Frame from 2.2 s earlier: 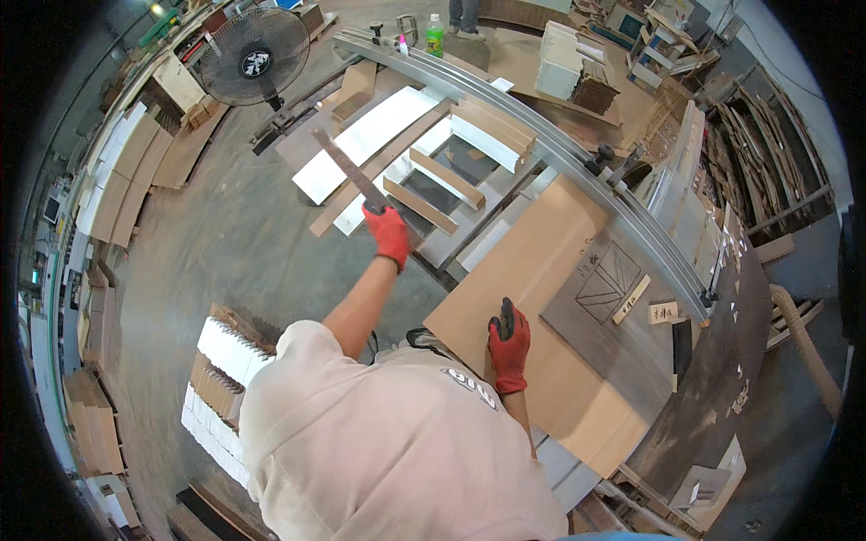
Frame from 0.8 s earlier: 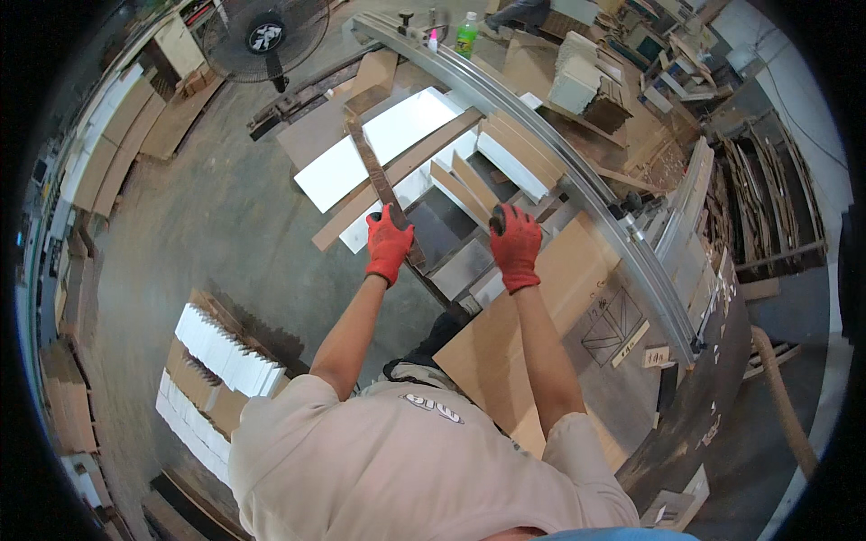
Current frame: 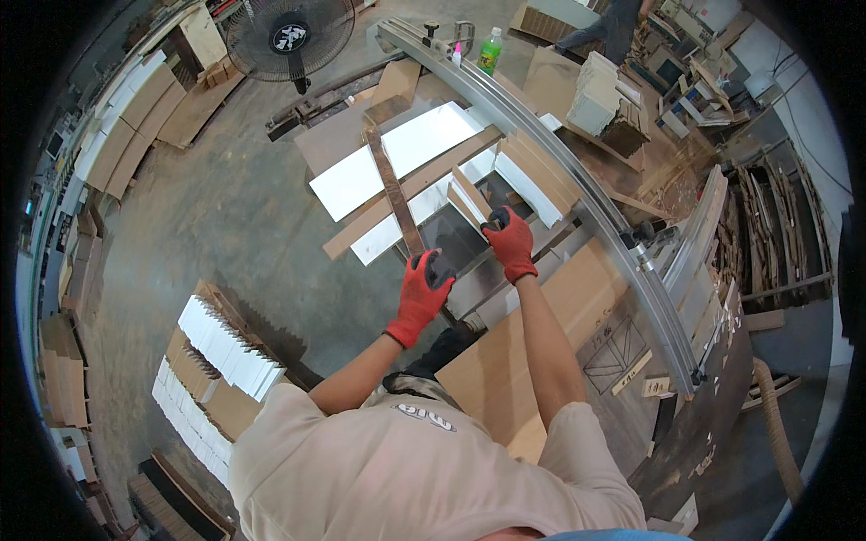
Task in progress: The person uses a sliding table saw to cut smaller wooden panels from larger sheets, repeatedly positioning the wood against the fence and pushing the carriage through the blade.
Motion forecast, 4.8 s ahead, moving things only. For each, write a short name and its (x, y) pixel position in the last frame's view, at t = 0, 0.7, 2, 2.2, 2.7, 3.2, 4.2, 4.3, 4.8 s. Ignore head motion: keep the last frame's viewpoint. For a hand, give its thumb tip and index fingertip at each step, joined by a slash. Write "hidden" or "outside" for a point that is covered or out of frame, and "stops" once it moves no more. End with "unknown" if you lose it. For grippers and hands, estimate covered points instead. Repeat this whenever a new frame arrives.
bundle of short white-faced wood strips: (476, 207) (513, 275) (573, 332) (579, 342) (571, 363) (582, 414) (645, 436) stops
bundle of short white-faced wood strips: hidden hidden (454, 249) (454, 241) (449, 229) stops
left hand: (451, 280)/(436, 250) (506, 248)/(507, 224) (438, 219)/(435, 214) (452, 203)/(435, 196) (586, 333)/(593, 290) (590, 377)/(610, 351) (631, 430)/(647, 423) (631, 430)/(647, 422) (634, 419)/(644, 419)
right hand: (483, 228)/(496, 212) (518, 305)/(524, 294) (565, 355)/(572, 339) (573, 367)/(579, 351) (554, 379)/(562, 364) (551, 420)/(559, 414) (638, 458)/(642, 471) (639, 456)/(643, 470) (639, 447)/(652, 452)

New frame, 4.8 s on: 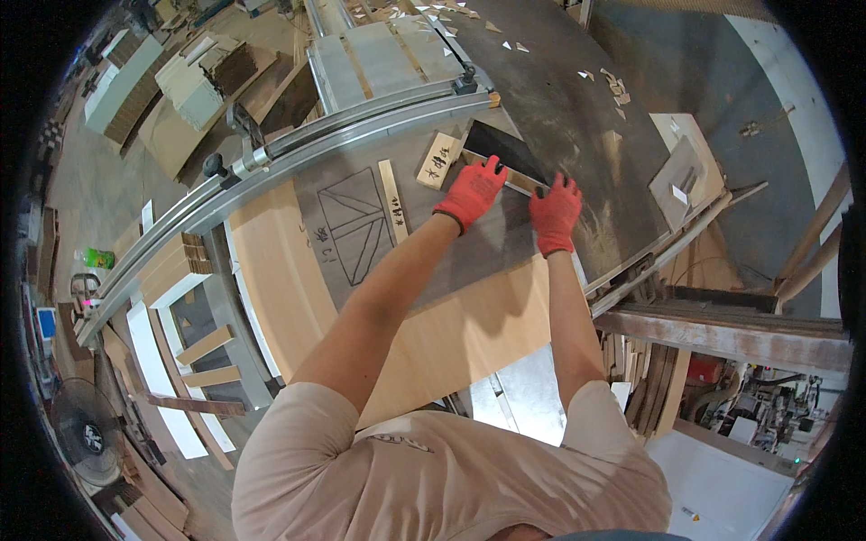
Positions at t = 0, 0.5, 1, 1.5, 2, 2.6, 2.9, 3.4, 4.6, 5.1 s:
sliding saw carriage with fence and jig: (309, 243) (309, 243) (309, 234) (313, 240) (311, 230) (309, 224) (310, 221) (308, 222) (323, 232) (310, 225)
left hand: (490, 187)/(498, 171) (424, 129)/(417, 110) (344, 113)/(323, 108) (348, 116)/(326, 118) (341, 114)/(322, 113) (341, 113)/(322, 110) (341, 113)/(320, 107) (341, 111)/(321, 106) (353, 117)/(333, 109) (353, 149)/(331, 118)
right hand: (534, 191)/(552, 173) (507, 187)/(510, 177) (501, 182)/(503, 178) (500, 180)/(500, 182) (492, 177)/(496, 172) (494, 174)/(499, 166) (491, 174)/(494, 172) (492, 174)/(494, 172) (502, 173)/(503, 174) (500, 177)/(503, 172)

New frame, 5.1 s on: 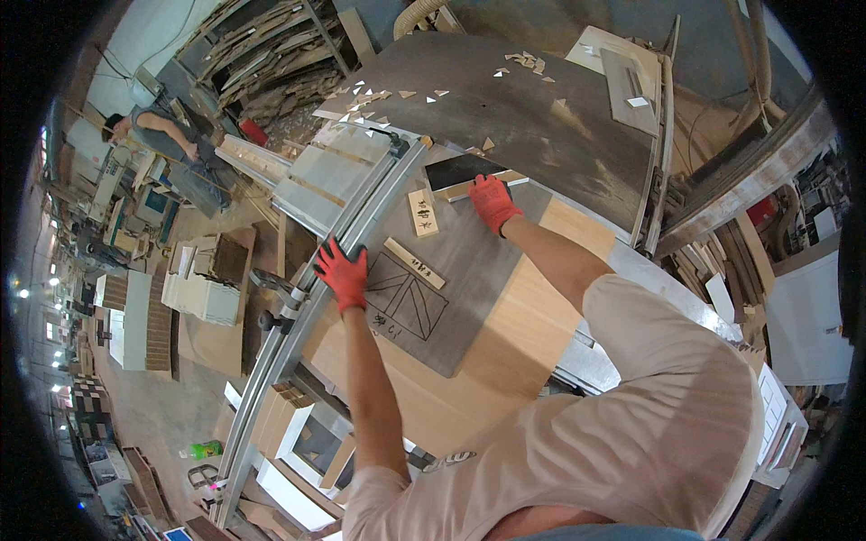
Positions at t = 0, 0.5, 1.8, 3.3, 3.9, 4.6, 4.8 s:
bundle of short white-faced wood strips: (480, 185) (476, 185) (525, 271) (712, 379) hidden hidden hidden
bundle of short white-faced wood strips: (338, 461) (338, 461) (338, 461) (338, 461) (338, 461) (358, 475) (355, 472)
sliding saw carriage with fence and jig: (368, 322) (365, 328) (376, 340) (384, 346) stops
left hand: (361, 250)/(330, 239) (417, 348)/(386, 345) (420, 338)/(392, 337) (400, 336)/(372, 336) (423, 339)/(390, 337) (355, 473)/(347, 497) (352, 470)/(347, 491)
right hand: (478, 193)/(478, 188) (511, 190)/(521, 160) (541, 285)/(544, 272) (702, 394)/(725, 395) (660, 323)/(682, 316) (510, 367)/(500, 351) (512, 367)/(503, 352)

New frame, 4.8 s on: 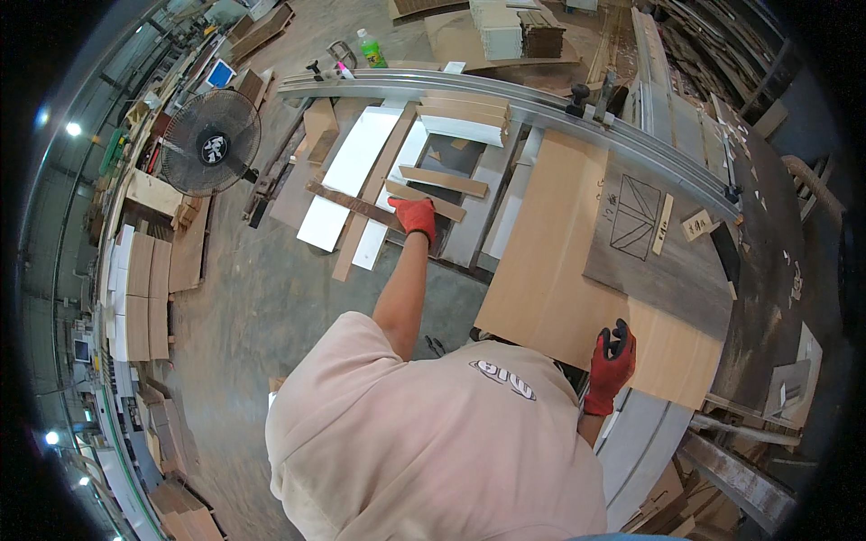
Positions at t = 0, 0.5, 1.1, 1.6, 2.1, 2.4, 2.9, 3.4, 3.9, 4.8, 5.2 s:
bundle of short white-faced wood strips: (426, 202) (449, 178) (579, 222) (613, 275) (611, 282) (611, 286) (607, 283) (600, 288) (599, 300) (641, 303) (705, 292)
left hand: (430, 197)/(398, 197) (440, 177)/(415, 183) (574, 238)/(564, 214) (614, 262)/(612, 224) (616, 268)/(611, 200) (617, 267)/(616, 208) (616, 266)/(620, 208) (610, 256)/(615, 204) (609, 268)/(613, 228) (634, 293)/(638, 233) (676, 310)/(691, 293)
right hand: (606, 335)/(621, 323) (606, 343)/(621, 333) (580, 295)/(608, 280) (588, 329)/(604, 316) (593, 333)/(602, 322) (589, 340)/(599, 327) (581, 341)/(593, 330) (585, 339)/(591, 324) (584, 332)/(592, 322) (620, 332)/(631, 329) (696, 321)/(715, 310)

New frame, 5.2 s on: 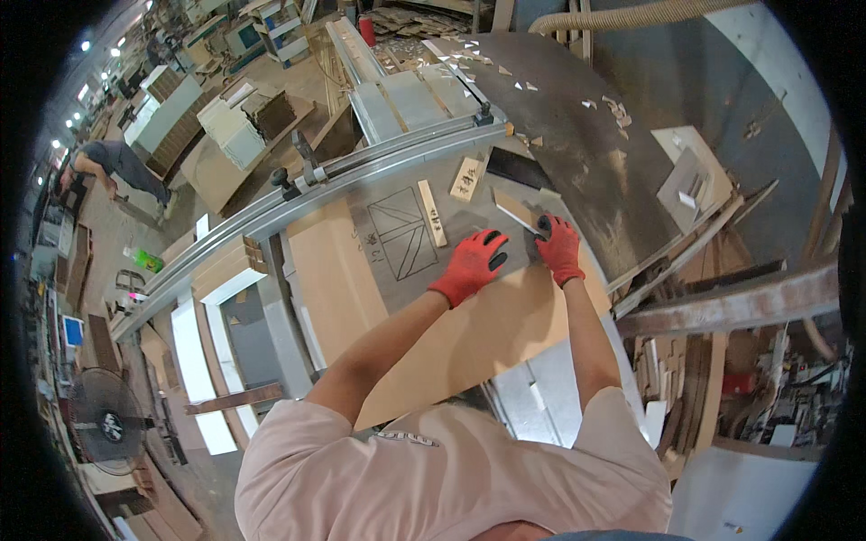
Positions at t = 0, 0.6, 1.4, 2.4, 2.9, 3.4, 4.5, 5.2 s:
bundle of short white-faced wood strips: (522, 216) (539, 194) (525, 188) stops
left hand: (504, 262)/(505, 236) (524, 209)/(526, 189) (514, 202)/(513, 184) (373, 151)/(352, 145) (370, 149)/(349, 146) (368, 146)/(347, 141) (378, 153)/(358, 145) (372, 282)/(345, 263)
right hand: (538, 242)/(548, 216) (568, 211)/(592, 204) (521, 203)/(524, 191) (514, 196)/(518, 185) (508, 193)/(513, 181) (511, 192)/(512, 181) (520, 195)/(523, 191) (547, 213)/(572, 191)

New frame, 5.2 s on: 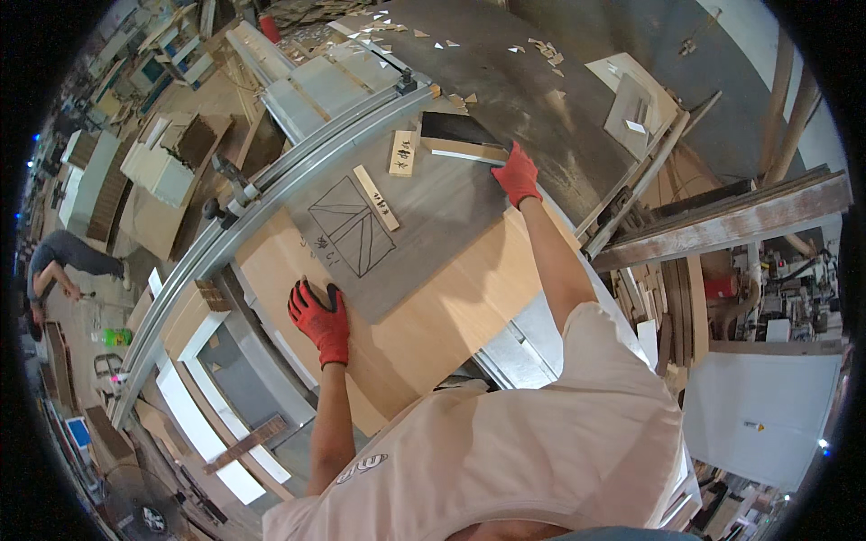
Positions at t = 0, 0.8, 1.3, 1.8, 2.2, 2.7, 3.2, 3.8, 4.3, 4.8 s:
bundle of short white-faced wood strips: (467, 150) (484, 264) (615, 398) (613, 404) (615, 410) (610, 412) (610, 412) (610, 412) (610, 412) hidden
sliding saw carriage with fence and jig: (309, 254) (326, 269) stops
right hand: (493, 168)/(515, 141) (479, 282)/(490, 264) (592, 400)/(605, 406) (594, 387)/(601, 384) (603, 394)/(605, 393) (533, 346)/(542, 337) (506, 343)/(514, 332) (506, 344)/(515, 332) (508, 346)/(514, 332) (510, 334)/(516, 321)

